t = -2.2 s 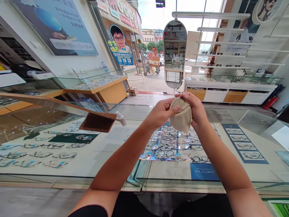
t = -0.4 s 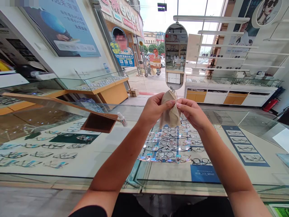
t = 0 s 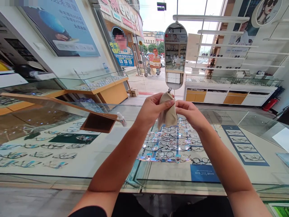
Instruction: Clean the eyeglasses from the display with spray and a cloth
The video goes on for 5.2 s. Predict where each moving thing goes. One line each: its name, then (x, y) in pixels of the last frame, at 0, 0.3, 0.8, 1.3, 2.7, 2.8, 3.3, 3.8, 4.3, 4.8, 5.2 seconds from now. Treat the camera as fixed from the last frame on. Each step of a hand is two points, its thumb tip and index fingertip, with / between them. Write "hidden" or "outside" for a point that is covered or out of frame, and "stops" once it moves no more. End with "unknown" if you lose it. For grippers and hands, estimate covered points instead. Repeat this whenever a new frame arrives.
beige cleaning cloth: (168, 111) (169, 111) (171, 117) (170, 115) (167, 119) (166, 119) (171, 119) (168, 121) (170, 118) (169, 117) (168, 106)
black round-frame eyeglasses: (173, 101) (173, 101) (174, 105) (177, 109) (175, 111) (175, 111) (177, 111) (177, 111) (176, 111) (177, 108) (183, 97)
left hand: (178, 104)/(173, 98) (177, 105)/(172, 98) (176, 96)/(170, 103) (176, 110)/(173, 103) (174, 96)/(169, 105) (171, 93)/(170, 105) (175, 108)/(174, 102) (172, 95)/(171, 105) (176, 107)/(174, 101) (168, 90)/(172, 99) (158, 84)/(164, 91)
right hand: (171, 109)/(174, 111) (173, 108)/(176, 111) (172, 114)/(175, 114) (176, 109)/(177, 113) (170, 114)/(171, 116) (171, 115)/(172, 117) (175, 112)/(175, 115) (174, 114)/(173, 115) (175, 112)/(176, 115) (177, 107)/(178, 110) (187, 96)/(188, 100)

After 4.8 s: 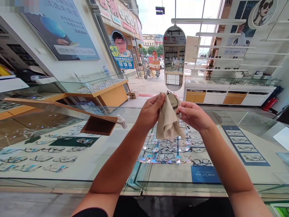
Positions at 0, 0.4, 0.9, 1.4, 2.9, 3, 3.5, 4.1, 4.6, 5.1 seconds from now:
beige cleaning cloth: (169, 119) (167, 108) (171, 108) (173, 110) (156, 106) (158, 107) (158, 109) (135, 103) (140, 102) (142, 102)
black round-frame eyeglasses: (177, 110) (182, 98) (180, 99) (180, 99) (186, 107) (184, 108) (183, 112) (154, 106) (171, 91) (172, 90)
left hand: (167, 93)/(171, 100) (158, 86)/(163, 93) (164, 90)/(169, 94) (171, 97)/(179, 101) (177, 110)/(169, 90) (180, 113)/(173, 89) (178, 117)/(176, 99) (151, 107)/(150, 94) (166, 98)/(153, 86) (167, 99)/(156, 85)
right hand: (176, 108)/(177, 111) (186, 97)/(187, 102) (177, 102)/(177, 106) (178, 103)/(176, 106) (188, 102)/(191, 107) (187, 104)/(191, 109) (183, 107)/(185, 114) (193, 90)/(193, 102) (185, 102)/(189, 89) (188, 98)/(189, 88)

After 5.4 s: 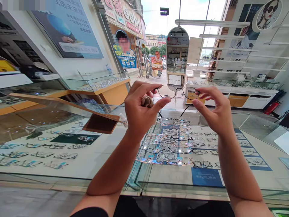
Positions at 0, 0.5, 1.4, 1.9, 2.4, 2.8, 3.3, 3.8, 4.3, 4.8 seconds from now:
left hand: (171, 99)/(163, 86) (172, 98)/(164, 89) (174, 100)/(165, 89) (177, 102)/(167, 91) (174, 100)/(163, 89) (172, 100)/(162, 89) (168, 99)/(160, 88) (168, 99)/(162, 91) stops
right hand: (192, 100)/(193, 91) (190, 102)/(190, 96) (189, 103)/(190, 96) (188, 104)/(189, 97) (188, 104)/(189, 98) (188, 104)/(190, 98) (188, 102)/(193, 96) stops

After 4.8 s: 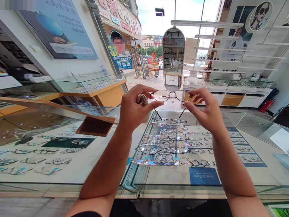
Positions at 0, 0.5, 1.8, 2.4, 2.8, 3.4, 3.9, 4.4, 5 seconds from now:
beige cleaning cloth: (142, 101) (141, 100) (146, 105) (146, 104) (144, 105) (144, 107) (145, 106) (148, 106) (157, 117)
black round-frame eyeglasses: (172, 95) (170, 95) (170, 88) (172, 90) (170, 87) (169, 90) (171, 90) (172, 91) (172, 94)
left hand: (165, 100)/(156, 93) (162, 100)/(155, 91) (166, 95)/(150, 81) (165, 95)/(151, 83) (163, 93)/(148, 81) (165, 98)/(144, 84) (167, 99)/(147, 83) (169, 101)/(151, 85) (167, 98)/(151, 90)
right hand: (184, 102)/(187, 96) (181, 102)/(186, 97) (185, 98)/(187, 84) (184, 99)/(191, 84) (187, 101)/(188, 82) (195, 91)/(190, 87) (195, 91)/(192, 91) (196, 90)/(194, 91) (194, 90)/(191, 94)

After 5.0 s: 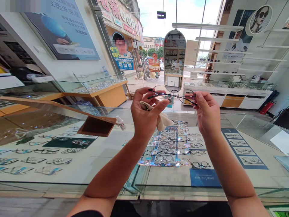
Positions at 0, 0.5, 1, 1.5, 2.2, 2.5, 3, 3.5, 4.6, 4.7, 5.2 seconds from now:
beige cleaning cloth: (159, 118) (160, 118) (163, 136) (162, 138) (137, 127) (132, 124) (135, 118) (145, 120) (139, 119) (140, 118) (156, 109)
black round-frame eyeglasses: (174, 95) (175, 95) (184, 103) (183, 107) (179, 99) (166, 113) (158, 125) (158, 126) hidden hidden hidden
pink thin-frame eyeglasses: hidden hidden hidden hidden hidden hidden hidden hidden (156, 118) (157, 117) (166, 109)
left hand: (169, 100)/(153, 92) (171, 100)/(155, 91) (172, 98)/(171, 106) (177, 101)/(172, 109) (152, 111)/(150, 112) (140, 116)/(138, 117) (140, 117)/(140, 118) (149, 120)/(149, 121) (156, 123)/(157, 123) (157, 124)/(158, 124) (164, 109)/(162, 111)
right hand: (195, 92)/(192, 96) (197, 92)/(193, 95) (178, 110)/(176, 95) (178, 110)/(176, 103) (181, 105)/(182, 106) (169, 114)/(170, 116) (159, 128)/(158, 129) (158, 130)/(158, 131) (202, 117)/(204, 116) stops

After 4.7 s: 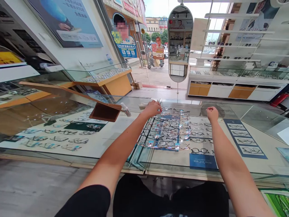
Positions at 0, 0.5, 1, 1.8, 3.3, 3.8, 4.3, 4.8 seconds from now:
beige cleaning cloth: (144, 106) (158, 97) (158, 103) (163, 105) (160, 106) (160, 107) (165, 109) (165, 108)
pink thin-frame eyeglasses: (160, 105) (168, 97) (170, 92) (173, 87) (172, 90) (174, 92) (177, 90) (174, 87)
left hand: (160, 112)/(161, 113) (166, 97)/(164, 99) (169, 90)/(164, 94) (176, 88)/(170, 94) (173, 90)/(171, 94) (175, 93)/(173, 98) (179, 93)/(175, 96) (176, 88)/(174, 92)
right hand: (205, 107)/(207, 106) (205, 108)/(207, 107) (204, 100)/(205, 101) (173, 90)/(182, 90) (193, 82)/(199, 77) (198, 79)/(197, 79) (180, 88)/(184, 87) (190, 93)/(190, 91)

